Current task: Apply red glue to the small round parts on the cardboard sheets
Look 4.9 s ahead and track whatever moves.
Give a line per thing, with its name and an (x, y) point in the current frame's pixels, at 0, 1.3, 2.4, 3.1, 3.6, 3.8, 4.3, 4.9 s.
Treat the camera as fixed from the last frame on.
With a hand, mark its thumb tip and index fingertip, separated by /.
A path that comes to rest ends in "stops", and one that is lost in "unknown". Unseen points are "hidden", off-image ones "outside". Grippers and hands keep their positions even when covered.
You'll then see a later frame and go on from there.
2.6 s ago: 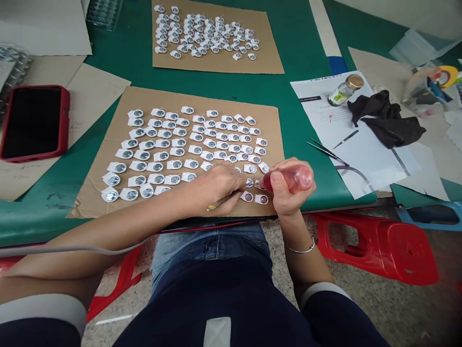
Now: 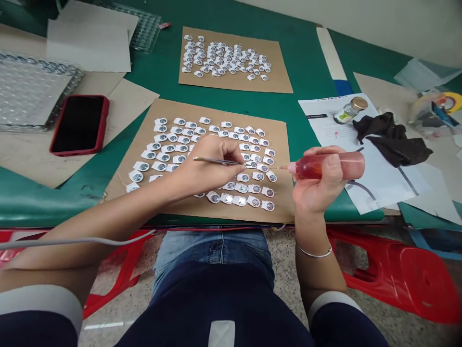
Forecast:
red glue squeeze bottle: (328, 167) (275, 184) (266, 184) (267, 183) (269, 182) (271, 182) (274, 186) (283, 202)
metal tweezers with yellow end: (217, 161) (222, 260) (227, 267) (227, 266) (225, 263) (223, 260) (218, 237) (228, 175)
left hand: (243, 168)/(241, 170) (237, 224)/(233, 233) (240, 227)/(236, 233) (239, 226)/(236, 233) (239, 224)/(235, 232) (235, 224)/(234, 232) (232, 214)/(232, 223) (237, 195)/(237, 196)
right hand: (331, 158)/(326, 154) (265, 184)/(266, 177) (251, 185)/(258, 176) (251, 185)/(258, 175) (252, 182)/(261, 175) (253, 183)/(263, 175) (255, 187)/(264, 180) (273, 204)/(279, 190)

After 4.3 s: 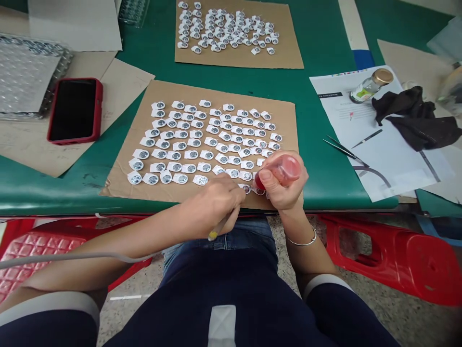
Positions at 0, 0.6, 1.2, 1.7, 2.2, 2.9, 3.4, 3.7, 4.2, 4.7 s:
red glue squeeze bottle: (279, 172) (290, 189) (275, 189) (277, 188) (280, 188) (282, 187) stops
metal tweezers with yellow end: (220, 225) (230, 161) (227, 159) stops
left hand: (234, 202)/(234, 211) (239, 182)/(239, 183) (240, 184)/(238, 182) stops
right hand: (259, 173)/(269, 165) (278, 191)/(285, 176) (260, 194)/(269, 176) (261, 194)/(270, 176) (264, 193)/(272, 177) (265, 190)/(274, 178) (268, 186)/(276, 174) (269, 186)/(276, 175) (269, 183)/(278, 173) (267, 181)/(276, 173)

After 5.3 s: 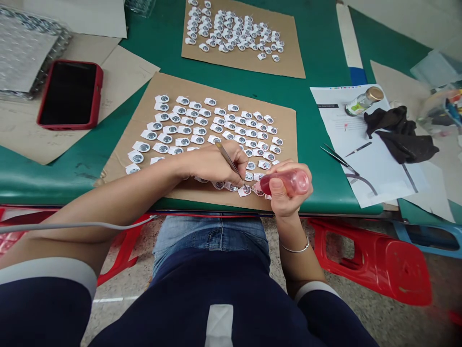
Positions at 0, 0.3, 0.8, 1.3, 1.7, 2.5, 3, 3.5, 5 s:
red glue squeeze bottle: (284, 183) (302, 183) (307, 153) (304, 155) (311, 152) (397, 164) (330, 158) stops
metal tweezers with yellow end: (229, 160) (230, 162) (229, 171) (228, 173) (223, 176) (225, 156) stops
left hand: (242, 186)/(240, 184) (242, 183)/(241, 182) (237, 177)/(243, 181) (236, 177)/(242, 182) (238, 177)/(240, 182) (253, 157)/(251, 159) (244, 155)/(244, 157) (242, 155)/(243, 157) (235, 157)/(236, 161)
right hand: (272, 179)/(280, 172) (302, 178)/(302, 170) (307, 144)/(305, 141) (304, 147)/(299, 145) (318, 143)/(306, 136) (401, 159)/(405, 154) (338, 167)/(337, 144) (294, 167)/(291, 162) (242, 186)/(245, 186)

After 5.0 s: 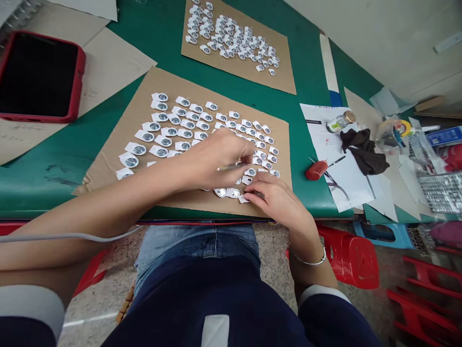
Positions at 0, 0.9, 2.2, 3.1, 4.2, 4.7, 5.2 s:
metal tweezers with yellow end: (232, 167) (242, 206) (254, 221) (256, 233) (245, 228) (255, 244) (252, 227)
small shiny oval part: hidden (250, 194) (294, 189) hidden (240, 189) (293, 189) (291, 188)
left hand: (246, 167)/(245, 171) (231, 217)/(249, 199) (245, 212)/(250, 197) (250, 221)/(235, 222) (234, 215)/(228, 214) (249, 229)/(232, 231) (249, 210)/(249, 209)
right hand: (246, 194)/(246, 194) (258, 193)/(248, 190) (307, 194)/(301, 190) (274, 188)/(267, 181) (248, 194)/(243, 189) (306, 193)/(303, 187) (297, 191)/(289, 185)

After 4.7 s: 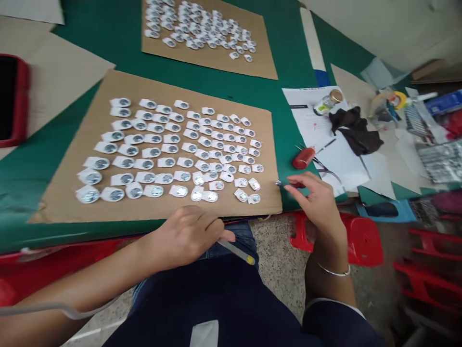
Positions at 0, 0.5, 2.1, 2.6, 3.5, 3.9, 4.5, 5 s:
metal tweezers with yellow end: (235, 250) (228, 233) hidden (181, 89) (222, 195) (216, 192) stops
dark pointed tweezers: (319, 163) (319, 163) (319, 163) (319, 163) (319, 163) (320, 159) (326, 170) (296, 180)
left hand: (228, 234)/(209, 239) (225, 215)/(225, 214) unknown
right hand: (290, 186)/(287, 180) (283, 184)/(274, 179) (281, 185)/(280, 176) (280, 185)/(275, 181) (304, 175)/(303, 173) (322, 158)/(322, 154) (337, 171)/(334, 167) (314, 184)/(305, 182)

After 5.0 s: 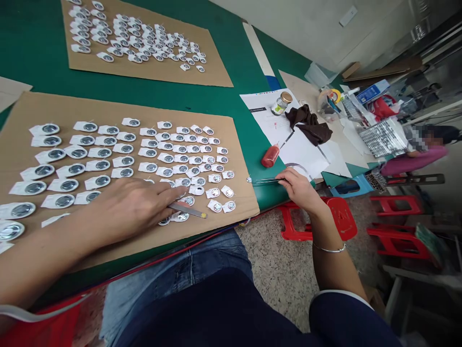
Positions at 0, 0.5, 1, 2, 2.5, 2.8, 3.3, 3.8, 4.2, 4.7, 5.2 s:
metal tweezers with yellow end: (186, 209) (187, 209) (193, 212) (198, 215) (197, 215) (198, 216) (198, 218) stops
dark pointed tweezers: (267, 180) (264, 177) (259, 177) (220, 189) (219, 190) (219, 190) (219, 194) stops
small shiny oval part: (249, 179) (250, 180) (242, 179) (200, 193) stops
left hand: (168, 200)/(185, 191) (171, 201)/(183, 193) (178, 206)/(184, 196) (184, 209)/(188, 198) (180, 206)/(188, 198) (182, 207)/(188, 199) (181, 208)/(190, 196) (180, 206)/(191, 198) stops
right hand: (282, 181)/(275, 180) (275, 176)/(269, 175) (270, 180)/(264, 177) (235, 188)/(231, 186) (235, 188)/(231, 186) (234, 190)/(230, 188) (235, 192)/(230, 193) (238, 196)/(232, 195) stops

